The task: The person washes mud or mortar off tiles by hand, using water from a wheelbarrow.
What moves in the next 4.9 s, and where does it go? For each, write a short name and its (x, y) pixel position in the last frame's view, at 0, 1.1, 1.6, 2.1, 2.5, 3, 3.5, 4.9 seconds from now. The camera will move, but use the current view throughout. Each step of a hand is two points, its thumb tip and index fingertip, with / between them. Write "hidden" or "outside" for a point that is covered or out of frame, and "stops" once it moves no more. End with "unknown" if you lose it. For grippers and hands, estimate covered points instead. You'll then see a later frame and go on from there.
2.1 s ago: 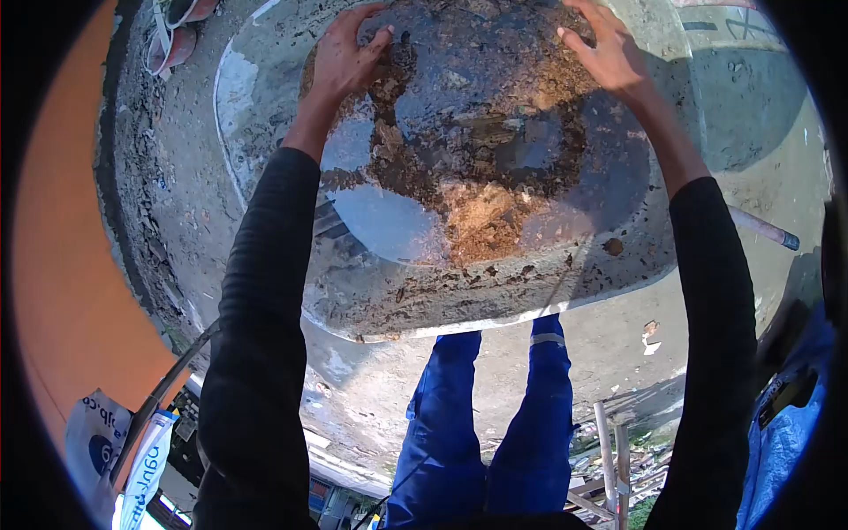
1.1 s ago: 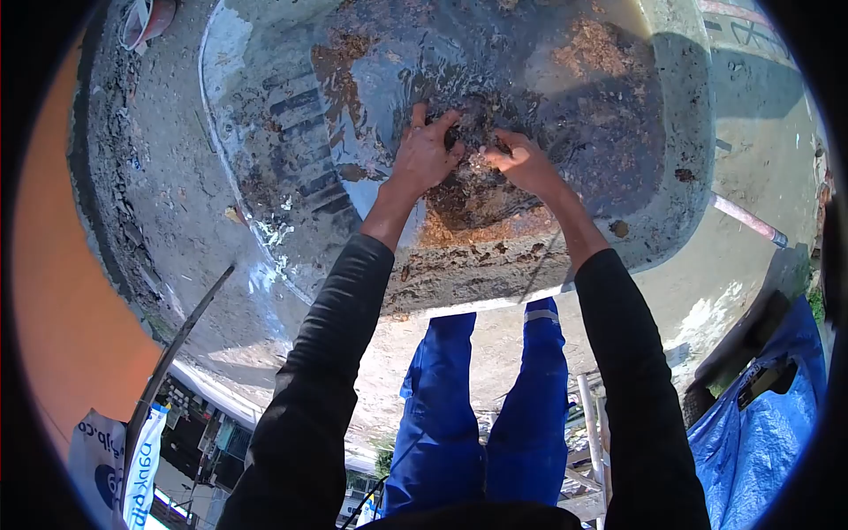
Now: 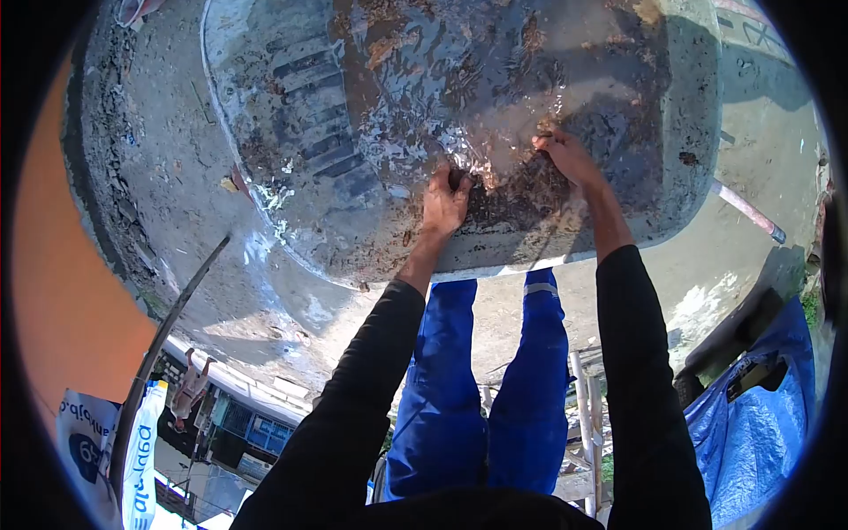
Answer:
clump of wet brown leaves: hidden hidden outside (570, 34) (454, 18) (509, 138) (551, 165) (519, 105)
left hand: (468, 180)/(449, 164) outside outside outside/(565, 3) (467, 26)/(462, 14) (496, 131)/(504, 118) (478, 141)/(467, 107) (462, 66)/(440, 40)
right hand: (533, 139)/(537, 137) outside outside outside (581, 36)/(581, 34) (540, 116)/(524, 127) (559, 138)/(549, 137) (534, 71)/(513, 73)

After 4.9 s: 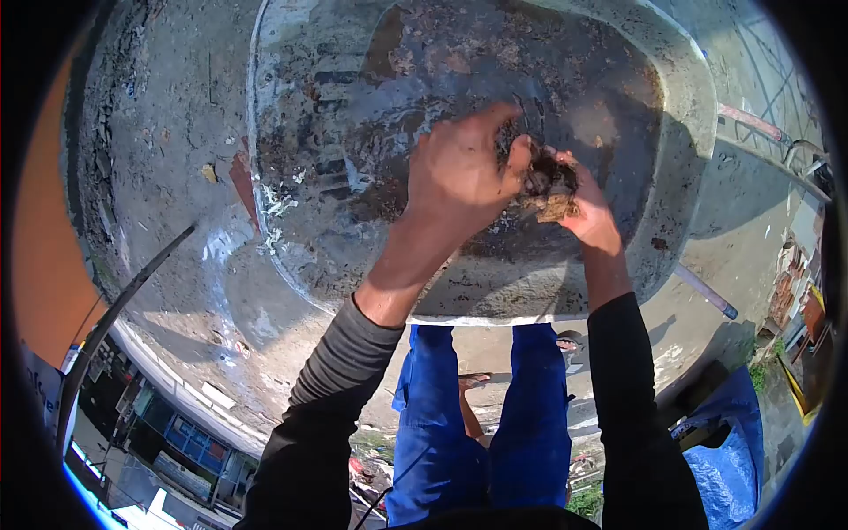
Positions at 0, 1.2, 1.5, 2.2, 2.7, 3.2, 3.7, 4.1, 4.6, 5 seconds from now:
clump of wet brown leaves: (546, 183) (515, 256) (607, 377) (453, 520) hidden hidden hidden hidden hidden hidden
clump of wet brown leaves: hidden hidden hidden hidden hidden hidden hidden hidden (456, 230) (546, 244)
left hand: (529, 145)/(511, 112) (501, 193)/(513, 216) (621, 389)/(610, 389) outside (503, 517)/(517, 502) (458, 364)/(454, 329) (509, 120)/(537, 96) (471, 92)/(466, 70) (456, 204)/(441, 194) (537, 242)/(537, 244)
right hand: (558, 153)/(538, 150) (569, 258)/(590, 243) (621, 370)/(613, 354) (448, 525)/(439, 524) (404, 506)/(401, 503) (546, 485)/(553, 479) (569, 117)/(576, 111) (547, 161)/(552, 157) (461, 210)/(456, 217) (573, 232)/(576, 224)

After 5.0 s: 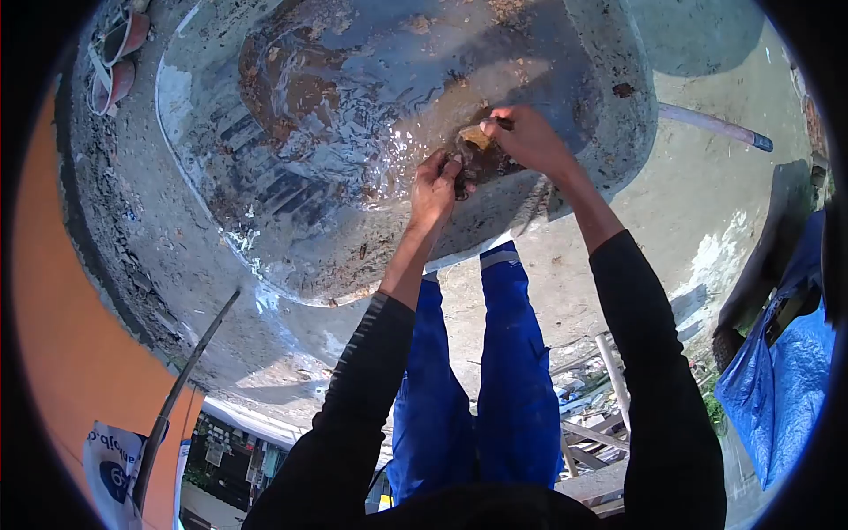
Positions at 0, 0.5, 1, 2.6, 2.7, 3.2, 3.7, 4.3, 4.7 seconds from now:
clump of wet brown leaves: (469, 152) (511, 150) (539, 42) (630, 369) hidden hidden hidden hidden hidden
clump of wet brown leaves: hidden hidden hidden hidden hidden hidden (328, 9) (350, 110) (441, 214)
left hand: (453, 155)/(462, 157) (506, 130)/(500, 125) (334, 17)/(314, 7) (442, 164)/(438, 139) (347, 122)/(338, 104) (252, 53)/(243, 48) (302, 2)/outside (329, 95)/(326, 99) (431, 193)/(437, 194)
right hand: (485, 124)/(497, 116) (514, 122)/(508, 127) (541, 17)/(535, 20) (632, 373)/(634, 378) (640, 394)/(646, 405) outside outside (369, 115)/(376, 114) (444, 192)/(431, 199)

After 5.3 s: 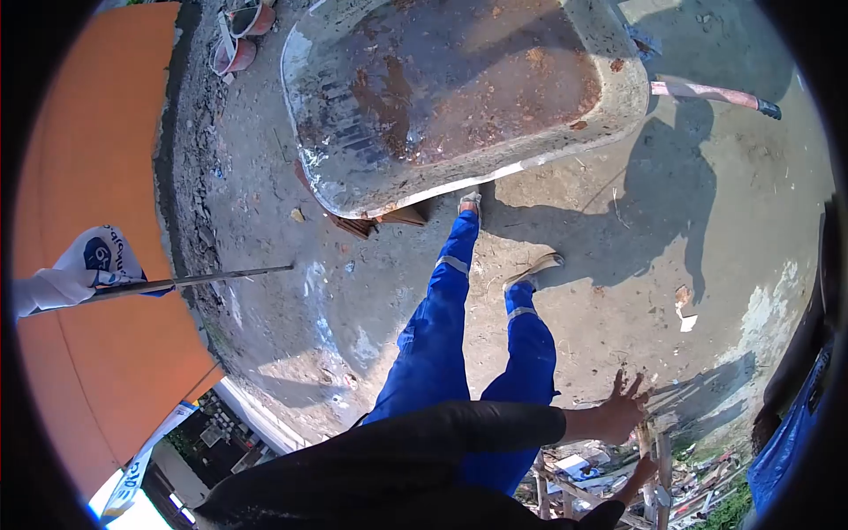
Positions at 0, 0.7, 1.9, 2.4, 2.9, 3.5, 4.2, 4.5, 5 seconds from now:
stack of wood-pattern tiles: hidden hidden hidden (598, 145) (616, 153) (559, 212) (660, 319) (562, 125) (447, 44)
small clump of wet brown leaves: hidden (383, 41) (602, 152) hidden hidden hidden hidden hidden hidden
left hand: (625, 432)/(638, 408) (384, 53)/(386, 32) (609, 150)/(610, 145) (569, 215)/(568, 204) (458, 157)/(475, 156) (511, 218)/(495, 224) (579, 318)/(534, 329) (424, 145)/(419, 172) (376, 83)/(385, 100)
right hand: (641, 453)/(650, 457) (395, 57)/(392, 44) (621, 128)/(612, 147) (660, 262)/(665, 260) (620, 124)/(610, 129) (610, 202)/(625, 215) (717, 432)/(720, 434) (706, 224)/(707, 261) (528, 39)/(544, 54)

